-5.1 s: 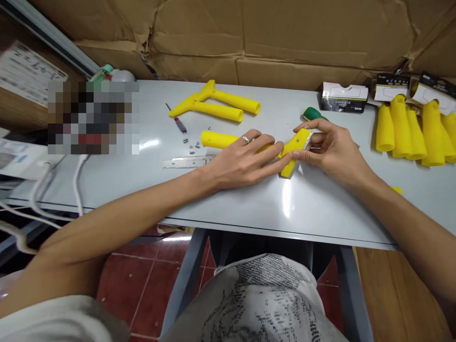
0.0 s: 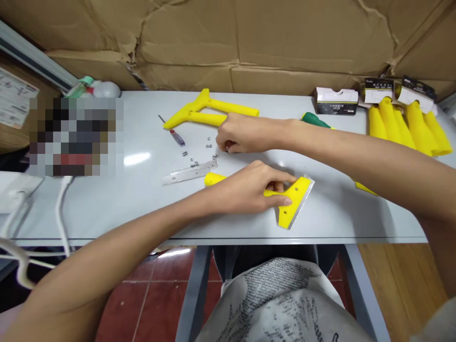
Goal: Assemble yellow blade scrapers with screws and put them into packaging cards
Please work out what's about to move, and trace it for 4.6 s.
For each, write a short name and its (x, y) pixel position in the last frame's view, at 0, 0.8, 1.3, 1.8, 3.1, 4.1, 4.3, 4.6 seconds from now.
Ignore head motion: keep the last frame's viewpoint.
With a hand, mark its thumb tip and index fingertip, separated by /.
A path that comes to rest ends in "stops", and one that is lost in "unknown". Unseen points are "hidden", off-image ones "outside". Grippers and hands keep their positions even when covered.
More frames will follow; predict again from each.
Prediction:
yellow scraper handle with blade: (258, 190) (257, 184) (251, 173) (248, 174) (249, 174) (254, 180) stops
yellow clamp plate: (293, 201) (292, 186) (284, 170) (283, 170) (284, 170) (291, 179) stops
small metal screw: hidden (301, 152) (297, 155) (299, 153) (310, 169) (305, 166) hidden hidden
left hand: (289, 201)/(299, 184) (288, 187)/(291, 177) (283, 169)/(281, 157) (281, 169)/(280, 157) (287, 173)/(281, 160) (289, 184)/(288, 173) stops
right hand: (232, 144)/(230, 153) (306, 148)/(300, 154) (305, 151)/(296, 153) (307, 146)/(296, 150) (309, 170)/(315, 170) (286, 166)/(294, 158) (286, 168)/(293, 160) (290, 169)/(292, 158)

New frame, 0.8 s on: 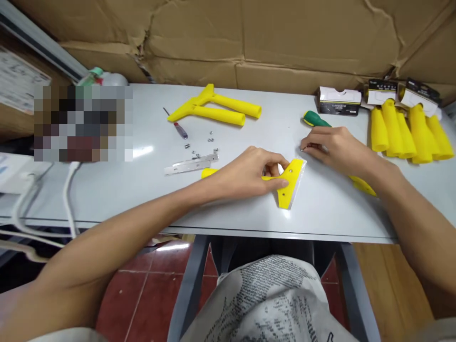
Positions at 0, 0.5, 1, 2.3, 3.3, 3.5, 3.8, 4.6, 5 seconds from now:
yellow scraper handle with blade: (254, 179) (249, 168) (247, 169) (247, 168) (251, 175) (251, 175) (252, 174) (250, 166) (248, 168)
yellow clamp plate: (289, 182) (282, 167) (281, 167) (281, 166) (288, 175) (288, 174) (287, 174) (284, 163) (284, 164)
small metal screw: (300, 150) (296, 152) (298, 151) (308, 167) (302, 163) hidden hidden hidden hidden
left hand: (285, 182)/(289, 173) (280, 166)/(280, 154) (278, 165)/(278, 153) (285, 169)/(280, 156) (286, 179)/(285, 169) (286, 179)/(285, 169) (287, 178)/(284, 170) (282, 166)/(276, 167) (281, 167)/(279, 169)
right hand: (305, 146)/(299, 152) (304, 148)/(295, 151) (306, 144)/(296, 148) (306, 168)/(313, 168) (283, 161)/(292, 155) (283, 163)/(291, 156) (287, 165)/(290, 154) (293, 165)/(293, 146) (290, 166)/(292, 146)

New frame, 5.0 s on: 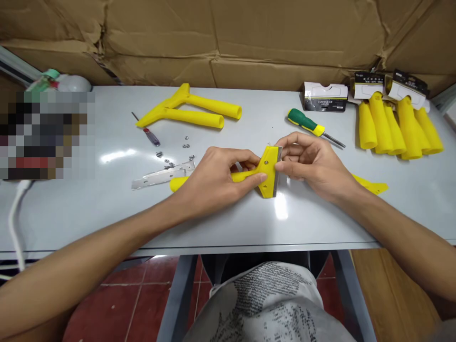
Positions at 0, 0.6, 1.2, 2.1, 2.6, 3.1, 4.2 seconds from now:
yellow scraper handle with blade: (228, 178) (230, 181) (222, 176) (229, 181) (231, 179) (233, 180) (252, 169)
yellow clamp plate: (268, 171) (269, 173) (261, 163) (271, 166) (272, 166) (275, 174) (301, 184)
green and yellow screwdriver: (316, 128) (316, 128) (316, 128) (316, 128) (316, 128) (316, 128) (344, 112)
small metal screw: hidden hidden (291, 154) (269, 164) (271, 164) hidden hidden
left hand: (265, 175)/(264, 176) (274, 174)/(268, 166) (267, 168)/(259, 157) (268, 170)/(268, 165) (269, 169)/(268, 165) (269, 176)/(267, 176) (294, 182)/(291, 186)
right hand: (272, 174)/(276, 150) (278, 162)/(279, 147) (296, 153)/(292, 157) (268, 165)/(273, 163) (265, 176)/(281, 148) (280, 184)/(274, 165) (332, 119)/(350, 67)

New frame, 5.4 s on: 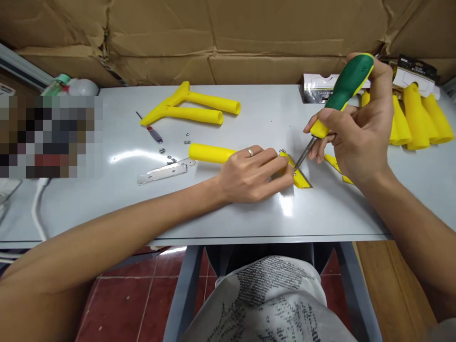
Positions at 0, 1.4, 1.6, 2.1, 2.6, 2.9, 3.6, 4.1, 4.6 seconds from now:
yellow scraper handle with blade: (246, 161) (248, 162) (248, 159) (248, 159) (248, 159) (250, 162) (253, 165) (255, 165) (252, 168)
green and yellow screwdriver: (331, 111) (334, 111) (339, 106) (337, 110) (338, 108) (341, 105) (328, 114) (326, 120) (329, 122)
right hand: (315, 107)/(349, 70) (307, 117)/(356, 68) (312, 114)/(363, 49) (315, 110)/(364, 61) (306, 126)/(368, 61) (308, 129)/(378, 49) (339, 132)/(361, 43) (324, 152)/(361, 54) (350, 116)/(346, 70)

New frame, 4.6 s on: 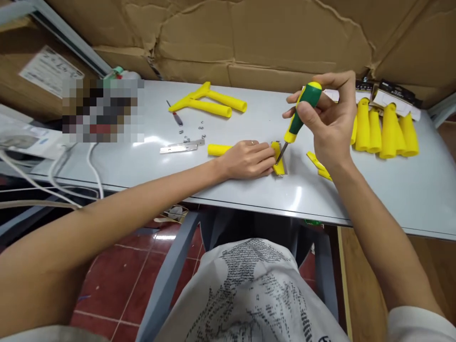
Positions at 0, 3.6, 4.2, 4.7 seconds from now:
yellow scraper handle with blade: (246, 153) (245, 154) (234, 149) (241, 153)
yellow clamp plate: (278, 159) (278, 162) (269, 162) (276, 162)
left hand: (276, 163)/(268, 163) (276, 167)/(266, 167) (267, 164)/(256, 166) (269, 162)/(262, 167)
right hand: (302, 115)/(313, 86) (303, 109)/(301, 81) (283, 125)/(306, 78) (287, 124)/(309, 66)

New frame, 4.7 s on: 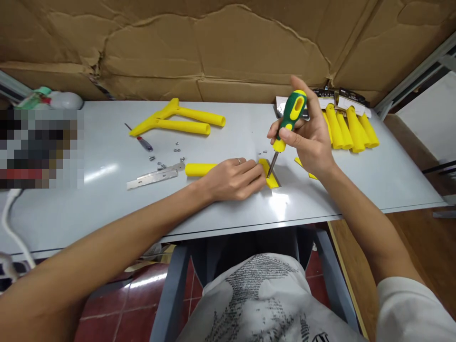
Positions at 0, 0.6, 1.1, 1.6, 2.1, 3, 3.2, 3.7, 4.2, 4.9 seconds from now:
yellow scraper handle with blade: (231, 171) (230, 173) (232, 172) (232, 171) (233, 173) (228, 171) (230, 173) (233, 175) (234, 181) (229, 166)
yellow clamp plate: (269, 174) (267, 176) (267, 176) (266, 173) (267, 177) (264, 167) (266, 172) (268, 176) (269, 187) (262, 163)
green and yellow screwdriver: (286, 128) (274, 135) (274, 131) (275, 132) (275, 121) (287, 146) (283, 145) (284, 145) (276, 144) (302, 129)
left hand: (263, 175)/(255, 181) (265, 178)/(253, 183) (265, 178)/(256, 182) (265, 176)/(257, 181) (266, 177)/(257, 183) (257, 169)/(253, 168) (262, 172)/(255, 173) (263, 175)/(258, 178) (266, 187)/(261, 190) (253, 160)/(256, 163)
right hand: (280, 138)/(286, 82) (267, 155)/(270, 92) (272, 146)/(284, 88) (261, 162)/(281, 92) (266, 146)/(293, 78) (269, 152)/(265, 146) (269, 150)/(265, 148) (267, 151)/(266, 150) (258, 151)/(256, 152) (284, 126)/(280, 119)

